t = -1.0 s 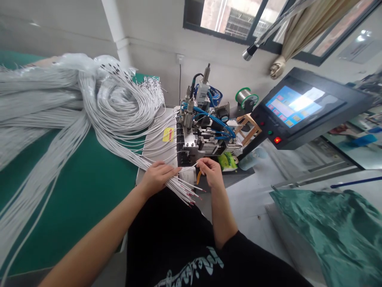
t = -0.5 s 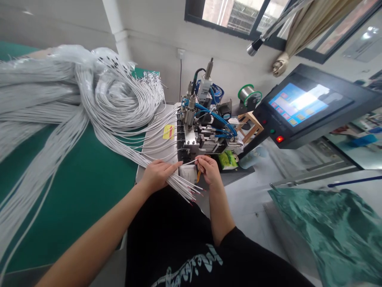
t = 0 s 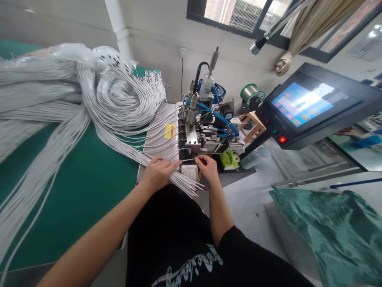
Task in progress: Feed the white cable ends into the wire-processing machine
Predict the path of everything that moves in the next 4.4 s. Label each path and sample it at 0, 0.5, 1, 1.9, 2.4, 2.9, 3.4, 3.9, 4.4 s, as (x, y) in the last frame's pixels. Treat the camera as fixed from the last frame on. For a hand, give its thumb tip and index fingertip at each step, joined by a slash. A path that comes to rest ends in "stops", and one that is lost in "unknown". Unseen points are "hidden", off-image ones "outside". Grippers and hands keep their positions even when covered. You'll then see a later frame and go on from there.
white cable: (188, 160) (187, 159) (187, 159) (184, 149) hidden hidden hidden hidden hidden
white cable: hidden hidden hidden (193, 179) (194, 167) (192, 162) (188, 158) stops
left hand: (178, 172)/(181, 161) (171, 168)/(179, 160) (172, 168)/(179, 161) (175, 168)/(180, 159) (175, 172)/(185, 168) (175, 173)/(184, 164) (175, 168)/(179, 161) stops
right hand: (196, 159)/(196, 161) (196, 158)/(196, 162) (195, 158)/(197, 164) (205, 185)/(204, 188) (208, 164)/(207, 168) (202, 156)/(200, 161) (196, 158)/(196, 162) stops

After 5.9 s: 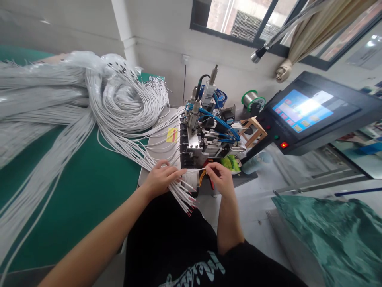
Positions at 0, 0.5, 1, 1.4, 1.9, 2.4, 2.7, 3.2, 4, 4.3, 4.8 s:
bundle of white cables: (177, 189) (178, 189) (180, 185) (180, 182) stops
white cable: (195, 170) (192, 169) (191, 165) (189, 163) (188, 163) (188, 163) (189, 163) (189, 163) (191, 162) (189, 162) (187, 162)
left hand: (178, 177)/(185, 172) (177, 177)/(185, 172) (172, 172)/(184, 167) (176, 172)/(181, 164) (173, 172)/(181, 165) (173, 171)/(181, 166) (172, 172)/(181, 166) (171, 172)/(180, 165) (171, 172)/(184, 162) (172, 172)/(182, 163) (174, 168)/(178, 164)
right hand: (207, 168)/(206, 170) (205, 163)/(199, 163) (200, 164)/(197, 164) (197, 162)/(195, 165) (197, 162)/(197, 167) (197, 162)/(198, 166) (197, 162)/(198, 166) (197, 162)/(199, 167) (198, 163)/(198, 168) (201, 164)/(201, 170) (204, 169)/(202, 177)

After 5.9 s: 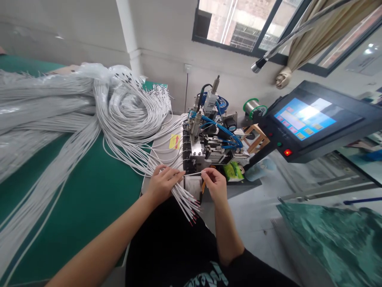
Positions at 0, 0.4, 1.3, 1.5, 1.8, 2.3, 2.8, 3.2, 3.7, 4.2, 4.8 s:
white cable: (193, 174) (190, 173) (191, 170) (191, 170) (191, 170) (191, 170) (188, 163) hidden hidden hidden hidden
white cable: hidden hidden hidden hidden hidden hidden hidden (190, 178) (192, 172) (190, 173) (192, 170)
left hand: (178, 179)/(185, 173) (179, 175)/(179, 177) (175, 177)/(184, 171) (175, 177)/(183, 171) (175, 177)/(183, 171) (174, 179)/(183, 171) (174, 177)/(180, 170) (178, 177)/(183, 175) (179, 178)/(185, 173) (178, 176)/(177, 180) (177, 177)/(186, 173)
right hand: (203, 173)/(202, 173) (205, 169)/(200, 168) (200, 168)/(200, 172) (199, 168)/(200, 173) (199, 169)/(201, 174) (200, 169)/(202, 176) (206, 169)/(206, 176) (199, 184)/(196, 178) (199, 172)/(198, 172) (200, 170)/(195, 169) (200, 170)/(198, 172)

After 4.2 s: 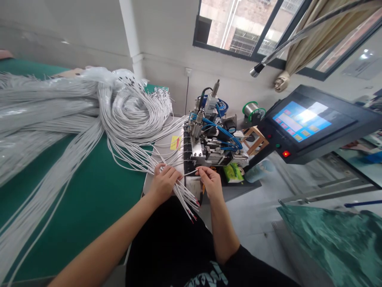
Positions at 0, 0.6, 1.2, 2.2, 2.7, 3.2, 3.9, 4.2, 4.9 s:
left hand: (179, 176)/(178, 180) (178, 178)/(187, 173) (175, 177)/(186, 172) (173, 177)/(185, 172) (173, 178)/(183, 172) (179, 179)/(185, 176) (179, 176)/(184, 173) (178, 176)/(182, 174) (175, 174)/(186, 170)
right hand: (200, 170)/(196, 170) (200, 170)/(199, 173) (200, 169)/(201, 174) (200, 169)/(201, 175) (208, 170)/(207, 176) (201, 183)/(198, 179) (202, 169)/(199, 168) (201, 169)/(196, 169) (201, 169)/(200, 173)

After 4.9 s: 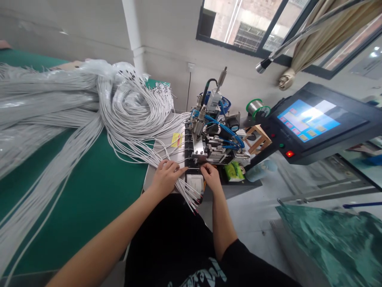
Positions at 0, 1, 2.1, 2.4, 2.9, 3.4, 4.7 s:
white cable: (193, 168) (189, 158) hidden hidden hidden hidden hidden

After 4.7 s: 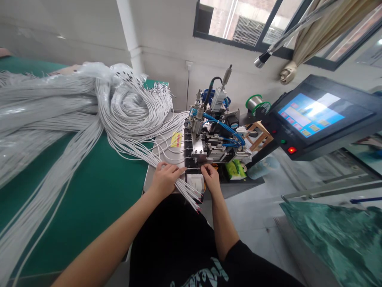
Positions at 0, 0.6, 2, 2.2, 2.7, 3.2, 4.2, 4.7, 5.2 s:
bundle of white cables: (182, 186) (182, 186) (182, 186) (182, 186) (183, 186) (182, 185) (181, 187) (180, 194) (185, 186)
white cable: (193, 168) (193, 168) (193, 168) (193, 168) (194, 168) (192, 168) (189, 158) hidden hidden
white cable: hidden hidden hidden hidden hidden hidden (188, 189) (191, 174) (195, 168)
left hand: (175, 175)/(185, 169) (176, 175)/(185, 169) (174, 175)/(186, 169) (174, 175)/(186, 169) (175, 175)/(185, 169) (176, 174)/(184, 170) (178, 173)/(182, 170) (179, 179)/(187, 173) (182, 172)/(191, 169)
right hand: (202, 167)/(202, 171) (202, 167)/(201, 172) (202, 167)/(202, 171) (201, 166)/(202, 171) (201, 167)/(203, 172) (200, 168)/(203, 172) (193, 198)/(194, 193) (196, 173)/(194, 175) (201, 164)/(199, 169)

